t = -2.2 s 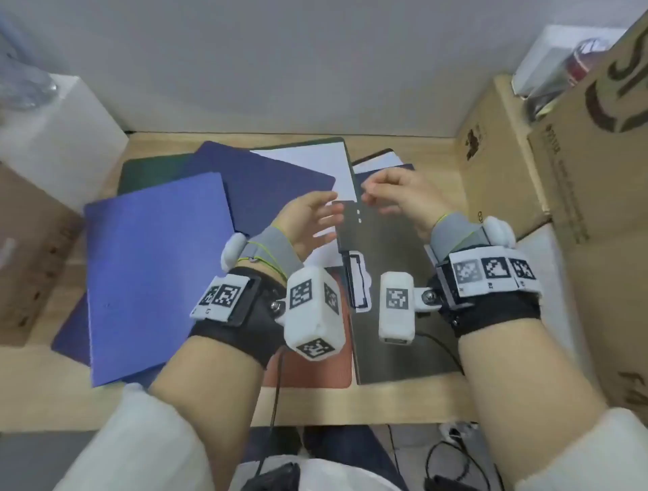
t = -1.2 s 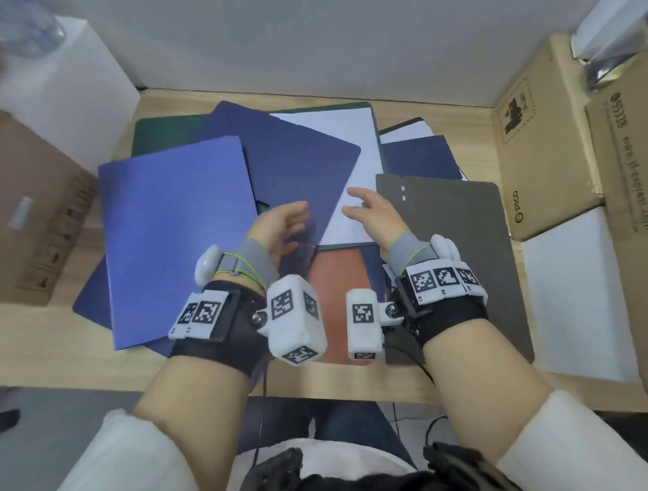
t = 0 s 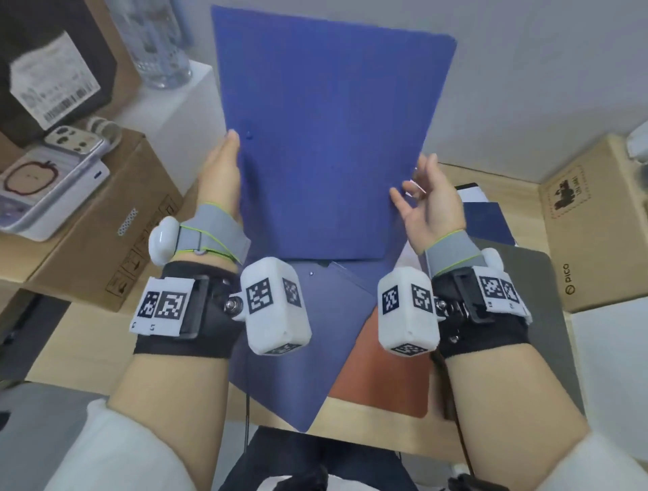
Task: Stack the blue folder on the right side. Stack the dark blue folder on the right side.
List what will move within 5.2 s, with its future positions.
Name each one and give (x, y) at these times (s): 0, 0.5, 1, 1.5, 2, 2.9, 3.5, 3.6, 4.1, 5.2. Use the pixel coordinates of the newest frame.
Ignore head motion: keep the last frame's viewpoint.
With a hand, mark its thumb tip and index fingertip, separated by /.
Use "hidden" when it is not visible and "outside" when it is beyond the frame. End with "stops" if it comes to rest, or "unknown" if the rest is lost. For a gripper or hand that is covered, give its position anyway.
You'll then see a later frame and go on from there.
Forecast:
bright blue folder: (326, 142) (381, 206) (432, 257) (537, 319) (557, 319) (579, 315) stops
dark blue folder: (319, 319) (319, 319) (319, 319) (319, 319) (319, 319) (325, 263) (331, 150) (335, 166) (452, 221) (519, 312)
dark green folder: (331, 248) (331, 248) (331, 248) (331, 248) (331, 248) (331, 248) (331, 248) (331, 248) (331, 248) (349, 224)
left hand: (244, 127)/(251, 145) (305, 213)/(313, 188) (356, 292)/(373, 274) (455, 331)/(447, 322) (444, 293)/(435, 300) (323, 261)/(317, 269) (327, 154)/(252, 140) (328, 173)/(234, 154) (411, 238)/(378, 171) (397, 275)/(371, 273)
right hand: (426, 157)/(410, 157) (441, 215)/(447, 194) (464, 263)/(472, 257) (545, 333)/(559, 329) (516, 290)/(535, 271) (396, 256)/(398, 253) (398, 207)/(393, 195) (404, 208)/(406, 199) (501, 263)/(535, 235) (474, 270)/(475, 254)

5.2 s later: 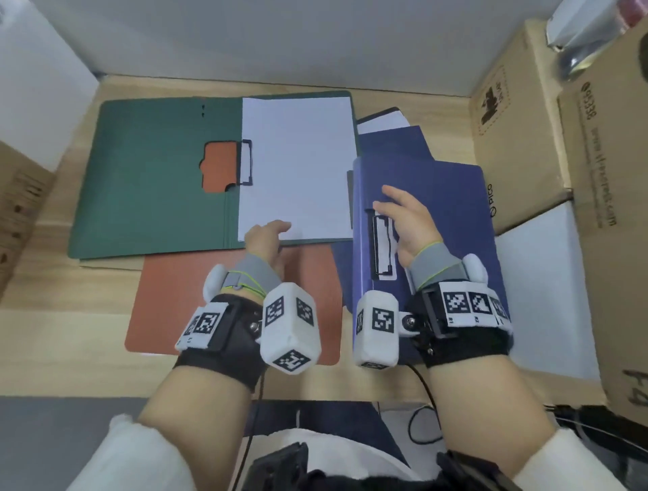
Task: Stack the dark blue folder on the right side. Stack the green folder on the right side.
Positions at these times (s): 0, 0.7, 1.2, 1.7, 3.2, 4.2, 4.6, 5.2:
dark green folder: (223, 174) (185, 156) (260, 127) (245, 153) (436, 246) (427, 220) stops
dark blue folder: (393, 145) (393, 145) (393, 145) (393, 145) (393, 145) (393, 145) (340, 192) (226, 210)
left hand: (294, 224)/(277, 226) (198, 251)/(189, 209) (231, 201)/(242, 201) (227, 194)/(226, 191) (381, 249)/(364, 240) (330, 228)/(332, 221) (339, 214)/(345, 213) (171, 199)/(192, 206)
right hand: (375, 206)/(382, 189) (233, 235)/(247, 203) (250, 203)/(248, 193) (302, 202)/(323, 205) (440, 239)/(453, 225) (356, 247)/(353, 192) (366, 242)/(364, 186) (323, 207)/(340, 198)

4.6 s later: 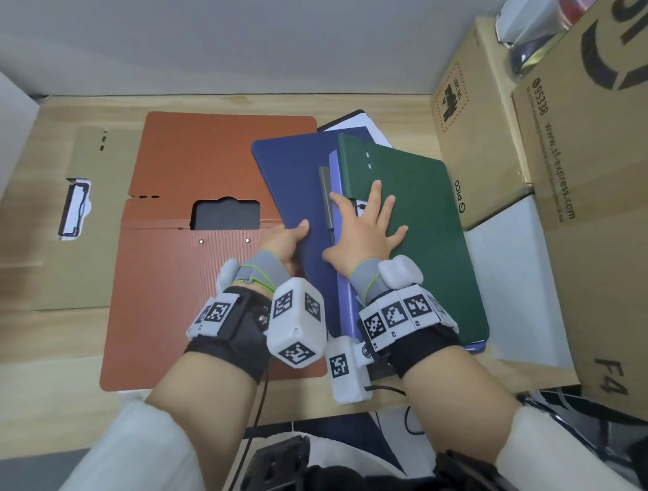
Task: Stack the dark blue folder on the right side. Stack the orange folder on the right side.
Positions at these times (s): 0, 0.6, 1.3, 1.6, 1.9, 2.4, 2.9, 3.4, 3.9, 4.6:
dark blue folder: (309, 202) (157, 244) (63, 121) outside (165, 169) (385, 259) (392, 259) (368, 249) stops
orange folder: (221, 241) hidden hidden hidden hidden hidden hidden (223, 236) (193, 240) (99, 176)
left hand: (309, 226)/(316, 224) (127, 231)/(152, 234) (192, 132)/(187, 124) (183, 165)/(175, 143) (223, 208)/(231, 148) (346, 272)/(355, 233) (340, 268)/(344, 236) (254, 284)/(249, 228) (241, 245)/(235, 203) (185, 173)/(180, 193)
right hand: (339, 252)/(332, 195) (292, 221)/(309, 209) (239, 166)/(229, 137) (169, 207)/(163, 179) (227, 211)/(237, 156) (359, 247)/(361, 228) (366, 243)/(369, 229) (288, 243)/(299, 217) (269, 229)/(297, 170) (199, 140)/(220, 102)

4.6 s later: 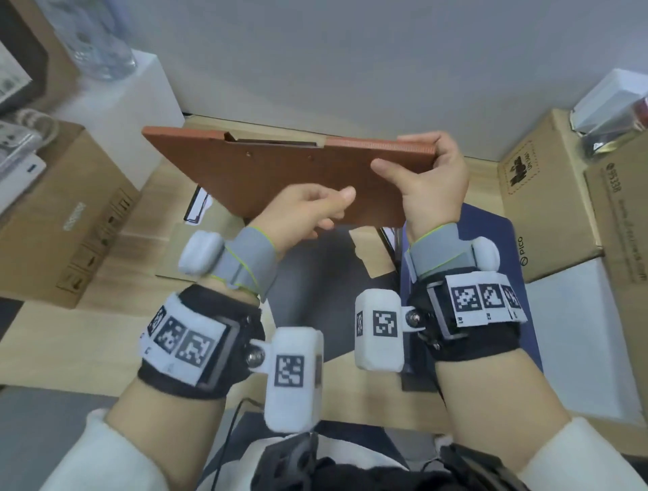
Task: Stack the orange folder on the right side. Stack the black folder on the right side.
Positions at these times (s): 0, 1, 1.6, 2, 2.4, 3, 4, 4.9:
orange folder: (299, 177) (446, 228) (477, 275) stops
light green folder with black inside: (329, 278) (329, 278) (329, 278) (329, 278) (353, 258) (326, 248) (358, 210) (368, 209)
left hand: (355, 186)/(346, 198) (411, 249)/(416, 232) (434, 279)/(450, 266) (320, 253)/(291, 241) (284, 283)/(283, 281) (266, 256)/(260, 248) (347, 267)/(347, 271) (324, 253)/(327, 249)
right hand: (368, 165)/(400, 142) (414, 252)/(439, 206) (443, 271)/(457, 255) (400, 258)/(421, 228) (359, 278)/(370, 257) (364, 293)/(386, 281) (351, 311)/(359, 289) (381, 263)/(382, 270)

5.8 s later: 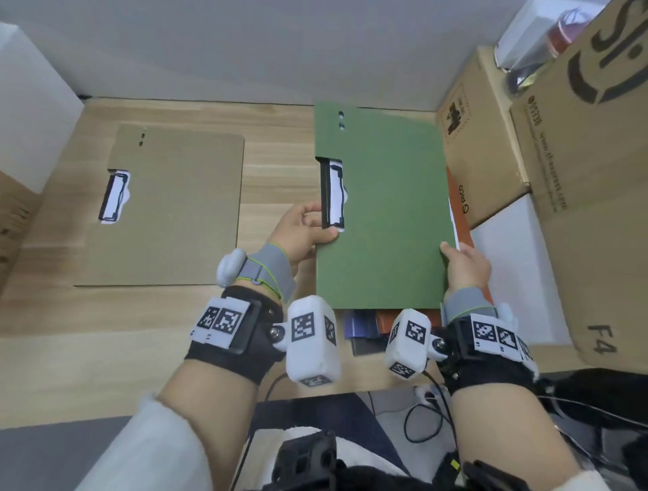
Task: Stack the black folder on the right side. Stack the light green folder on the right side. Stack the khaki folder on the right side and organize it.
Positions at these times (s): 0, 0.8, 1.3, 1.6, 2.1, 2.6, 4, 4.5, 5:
gray folder: hidden hidden (327, 208) (327, 208) (327, 208) hidden hidden (262, 77) (329, 41)
bright blue folder: (346, 198) (346, 198) (346, 198) (346, 198) (346, 198) hidden (315, 222) (258, 150) (329, 61)
dark blue folder: hidden hidden (309, 208) (309, 208) hidden hidden hidden hidden (324, 68)
dark green folder: hidden hidden (339, 186) (339, 186) hidden hidden hidden hidden (326, 78)
dark blue folder: hidden hidden hidden (361, 236) hidden hidden hidden hidden (324, 84)
orange folder: (458, 218) (458, 218) (458, 218) (458, 218) (458, 218) hidden (348, 174) (284, 60) (322, 94)
light green folder with black inside: (383, 208) (420, 233) (414, 230) (414, 230) (414, 230) hidden hidden (400, 28) (327, 108)
khaki folder: (167, 206) (167, 206) (185, 206) (193, 207) (219, 162) (386, 195) (388, 254) (356, 165) (330, 180)
left hand: (333, 231)/(327, 206) (363, 228)/(351, 224) (137, 229)/(117, 217) (116, 237)/(113, 220) (84, 172)/(99, 198) (322, 190)/(332, 203) (360, 245)/(364, 249) (294, 213)/(286, 178) (260, 219)/(252, 157)
right hand: (434, 244)/(436, 246) (409, 228)/(419, 211) (224, 218)/(235, 208) (230, 219)/(247, 212) (249, 195)/(268, 194) (429, 192)/(449, 191) (433, 239)/(433, 261) (397, 170)/(399, 184) (367, 182)/(391, 151)

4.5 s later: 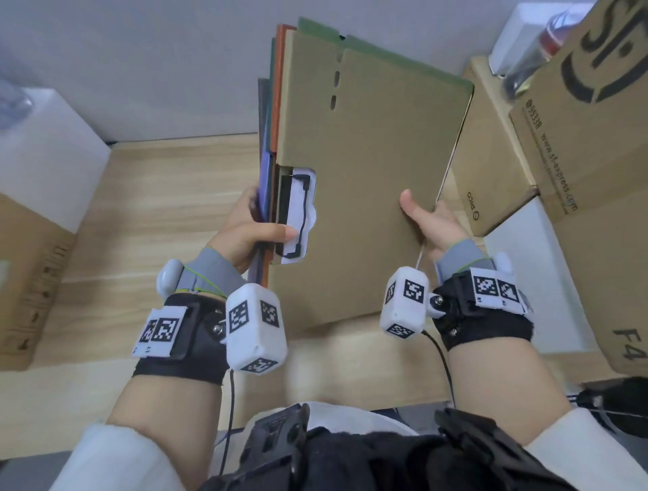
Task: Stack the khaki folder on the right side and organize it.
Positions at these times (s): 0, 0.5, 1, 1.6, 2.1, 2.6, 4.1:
gray folder: (263, 111) (322, 73) (321, 67) (318, 70) (332, 73) (347, 54) hidden
bright blue folder: (265, 177) (318, 89) (312, 78) (309, 79) (327, 86) (344, 70) hidden
dark blue folder: hidden (316, 100) (309, 87) (306, 87) (326, 96) (342, 79) hidden
dark green folder: hidden (320, 107) (318, 95) (315, 95) (332, 104) (347, 85) hidden
dark blue folder: hidden (319, 113) (316, 101) (313, 100) (329, 109) (345, 91) hidden
orange folder: (279, 96) (324, 125) (325, 115) (323, 112) (338, 124) (352, 107) hidden
light green folder with black inside: (385, 56) (322, 136) (318, 125) (316, 119) (335, 132) (346, 116) (346, 176)
khaki folder: (359, 182) (317, 196) (309, 188) (303, 186) (322, 190) (330, 170) (407, 161)
left hand: (299, 235)/(291, 202) (266, 244)/(259, 185) (148, 105)/(231, 100) (194, 124)/(231, 125) (280, 269)/(260, 244) (283, 243)/(282, 228) (378, 197)/(366, 194)
right hand: (397, 185)/(403, 197) (366, 200)/(389, 168) (379, 161)/(400, 136) (372, 153)/(403, 124) (362, 209)/(384, 175) (373, 191)/(402, 159) (433, 189)/(440, 188)

